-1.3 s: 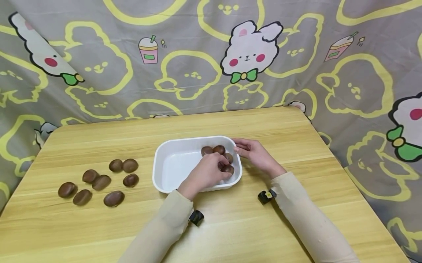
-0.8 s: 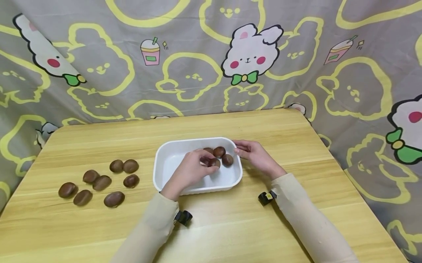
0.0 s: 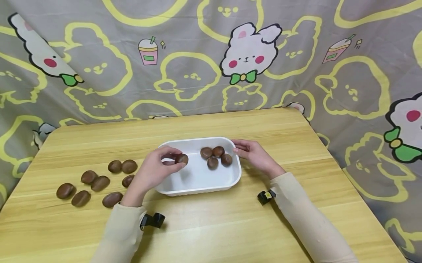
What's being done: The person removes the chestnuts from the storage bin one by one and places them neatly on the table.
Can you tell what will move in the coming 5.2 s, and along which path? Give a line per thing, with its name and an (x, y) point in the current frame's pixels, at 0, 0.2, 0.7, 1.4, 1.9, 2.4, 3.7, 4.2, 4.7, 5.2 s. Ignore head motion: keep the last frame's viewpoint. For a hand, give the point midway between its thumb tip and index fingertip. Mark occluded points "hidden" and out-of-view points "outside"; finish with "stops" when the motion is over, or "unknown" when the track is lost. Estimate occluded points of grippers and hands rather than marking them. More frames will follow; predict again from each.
brown chestnut: (182, 159) (173, 159) (146, 158) (107, 175) (89, 196) (85, 215) (87, 218) stops
left hand: (183, 161) (174, 160) (147, 158) (106, 175) (88, 196) (83, 215) (77, 201) (113, 172) (160, 157) (193, 158)

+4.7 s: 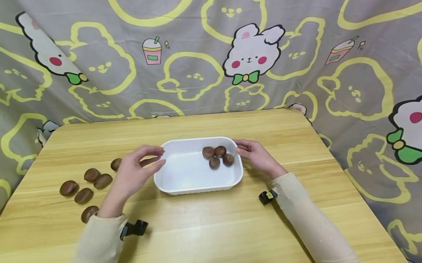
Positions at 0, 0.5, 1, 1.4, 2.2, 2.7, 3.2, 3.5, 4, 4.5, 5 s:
brown chestnut: (214, 162) (214, 162) (214, 162) (215, 163) (216, 167) (215, 169) (213, 167) (206, 165) (183, 164) (158, 169) (135, 180)
left hand: (163, 156) (195, 157) (214, 161) (218, 165) (217, 170) (218, 171) (215, 169) (209, 168) (185, 166) (159, 171) (137, 183)

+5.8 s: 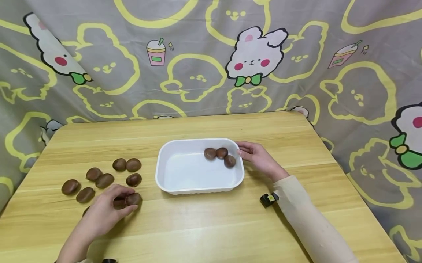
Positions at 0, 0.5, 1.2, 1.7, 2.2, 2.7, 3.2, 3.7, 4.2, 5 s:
left hand: (134, 202) (137, 203) (136, 200) (137, 180) (173, 161) (206, 153) (214, 156) stops

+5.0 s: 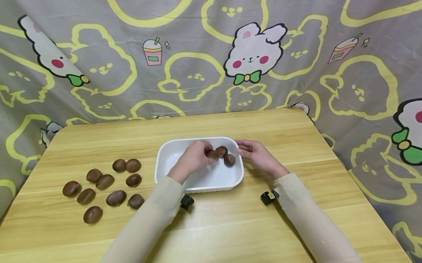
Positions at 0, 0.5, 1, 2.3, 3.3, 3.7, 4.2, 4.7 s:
brown chestnut: (212, 155) (205, 156) (192, 157) (138, 169) (76, 200) (71, 213) stops
left hand: (214, 158) (207, 156) (193, 158) (137, 168) (74, 198) (68, 212) stops

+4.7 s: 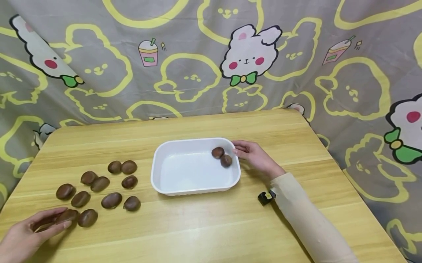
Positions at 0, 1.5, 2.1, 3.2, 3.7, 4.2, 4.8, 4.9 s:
brown chestnut: (226, 161) (226, 161) (226, 161) (226, 161) (226, 163) (227, 170) (225, 168) (222, 166)
left hand: (63, 216) (128, 165) (173, 152) (224, 161) (228, 166) (230, 171) (227, 170) (226, 169)

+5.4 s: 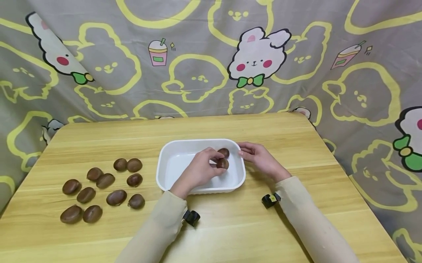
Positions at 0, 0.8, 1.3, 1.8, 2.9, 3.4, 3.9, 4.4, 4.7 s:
brown chestnut: (222, 164) (199, 160) (180, 159) (163, 160) (123, 186) (115, 210) (116, 216) stops
left hand: (226, 166) (202, 161) (182, 159) (165, 161) (123, 188) (115, 211) (115, 219) stops

